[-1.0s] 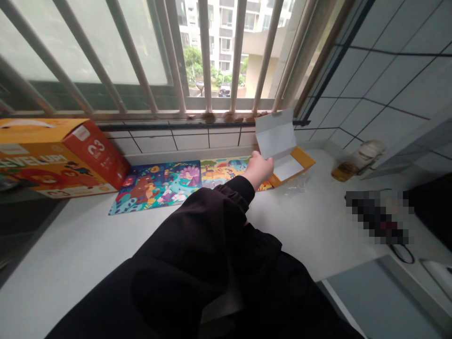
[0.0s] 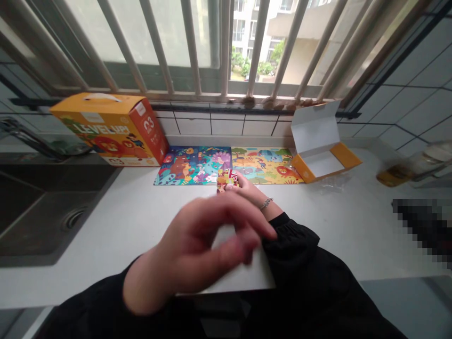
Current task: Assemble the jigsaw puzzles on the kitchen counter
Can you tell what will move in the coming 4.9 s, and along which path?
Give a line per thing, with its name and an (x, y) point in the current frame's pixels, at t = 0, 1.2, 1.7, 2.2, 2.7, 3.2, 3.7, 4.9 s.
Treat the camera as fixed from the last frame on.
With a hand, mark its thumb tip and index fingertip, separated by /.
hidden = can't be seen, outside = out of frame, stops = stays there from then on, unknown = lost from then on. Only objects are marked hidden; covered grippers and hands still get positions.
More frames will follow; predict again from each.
bunch of colorful jigsaw pieces: hidden (226, 191) (227, 190) (229, 191) (228, 193) (228, 191) (230, 190) (243, 174)
left hand: (239, 237)/(245, 200) (232, 213)/(230, 175) (235, 211)/(231, 173) (235, 213)/(231, 172) (234, 217)/(233, 174) (233, 209)/(232, 176) (234, 210)/(232, 176) (233, 195)/(226, 171)

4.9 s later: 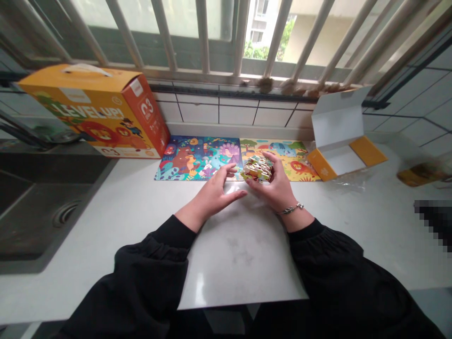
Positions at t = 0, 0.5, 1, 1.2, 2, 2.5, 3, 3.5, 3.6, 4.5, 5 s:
bunch of colorful jigsaw pieces: (257, 169) (232, 162) (229, 165) (230, 165) (234, 166) stops
left hand: (247, 194)/(237, 166) (246, 176)/(228, 155) (229, 170)/(218, 157) (226, 169)/(214, 156) (230, 175)/(227, 160) (214, 168)/(204, 157) (233, 181)/(231, 161) (222, 171)/(213, 158) (219, 170)/(207, 158) (223, 172)/(218, 158) (224, 172)/(221, 162)
right hand: (247, 182)/(262, 153) (224, 175)/(235, 147) (234, 173)/(238, 155) (236, 171)/(242, 155) (237, 174)/(239, 158) (260, 167)/(272, 154) (244, 175)/(243, 159) (255, 167)/(263, 156) (259, 166)/(268, 156) (251, 169)/(251, 155) (245, 172)/(241, 163)

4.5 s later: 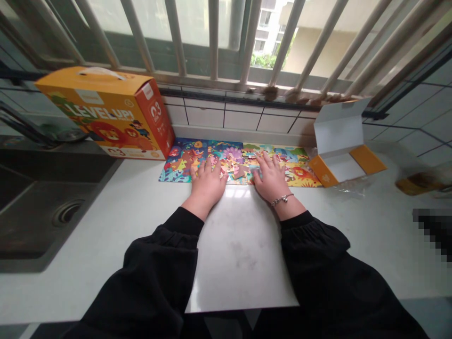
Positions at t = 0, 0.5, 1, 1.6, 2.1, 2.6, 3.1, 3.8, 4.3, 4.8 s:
left hand: (227, 175)/(222, 161) (228, 175)/(225, 165) (235, 183)/(235, 168) (228, 175)/(214, 161) (222, 172)/(212, 161) (229, 178)/(225, 163) (213, 168)/(201, 156) (229, 178)/(224, 164) (208, 168)/(203, 160) (225, 174)/(225, 167)
right hand: (254, 173)/(254, 159) (249, 175)/(244, 167) (246, 179)/(240, 168) (243, 181)/(243, 163) (240, 184)/(232, 171) (237, 187)/(228, 174) (235, 187)/(232, 174) (233, 190)/(226, 175) (244, 178)/(237, 175) (235, 185)/(228, 174)

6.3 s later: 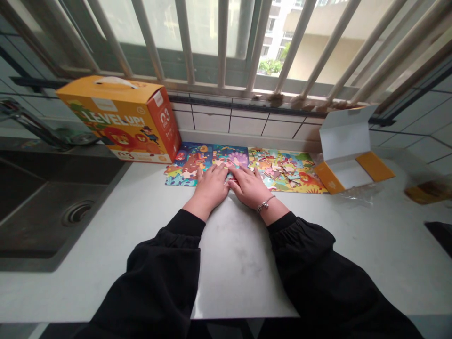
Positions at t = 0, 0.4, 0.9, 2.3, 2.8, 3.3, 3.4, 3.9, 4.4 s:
left hand: (228, 181)/(230, 169) (230, 180)/(227, 169) (229, 180)/(224, 166) (228, 177)/(220, 165) (228, 177)/(219, 164) (227, 177)/(219, 165) (228, 177)/(219, 165) (230, 178)/(227, 168) (224, 174)/(217, 165)
right hand: (230, 182)/(228, 168) (242, 179)/(240, 173) (241, 179)/(241, 168) (240, 162)/(243, 154) (249, 158)/(257, 154) (240, 163)/(242, 154) (237, 164)/(239, 156) (233, 166)/(234, 163) (253, 155)/(259, 154)

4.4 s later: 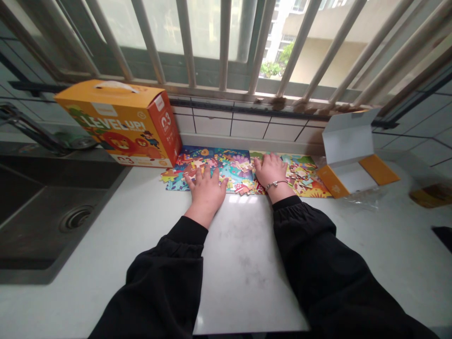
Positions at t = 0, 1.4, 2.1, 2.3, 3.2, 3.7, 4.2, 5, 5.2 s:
left hand: (226, 178)/(219, 169) (239, 187)/(237, 174) (251, 193)/(247, 178) (252, 191)/(246, 176) (268, 198)/(264, 187) (265, 201)/(261, 184) (268, 203)/(268, 189) stops
right hand: (255, 158)/(261, 157) (278, 164)/(291, 161) (269, 168)/(278, 161) (272, 168)/(282, 161) (262, 171)/(254, 163) (263, 171)/(270, 162) (269, 165)/(275, 160) (263, 168)/(266, 160) (266, 166)/(270, 161)

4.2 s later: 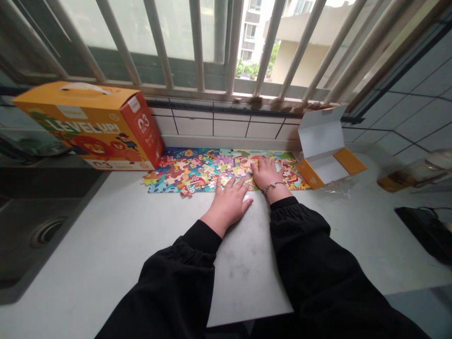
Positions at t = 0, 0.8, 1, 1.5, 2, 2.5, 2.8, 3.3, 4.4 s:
left hand: (251, 199)/(251, 186) (251, 197)/(250, 182) (252, 197)/(250, 183) (264, 209)/(266, 190) (264, 207)/(264, 193) (259, 201)/(257, 185) (257, 199)/(254, 185) (258, 201)/(256, 187) (248, 226)/(239, 231)
right hand: (252, 163)/(258, 158) (246, 167)/(249, 159) (249, 164)/(253, 159) (281, 159)/(275, 155) (274, 184)/(282, 176) (265, 188)/(267, 177) (268, 186)/(265, 180) (276, 186)/(286, 178) (285, 204)/(298, 199)

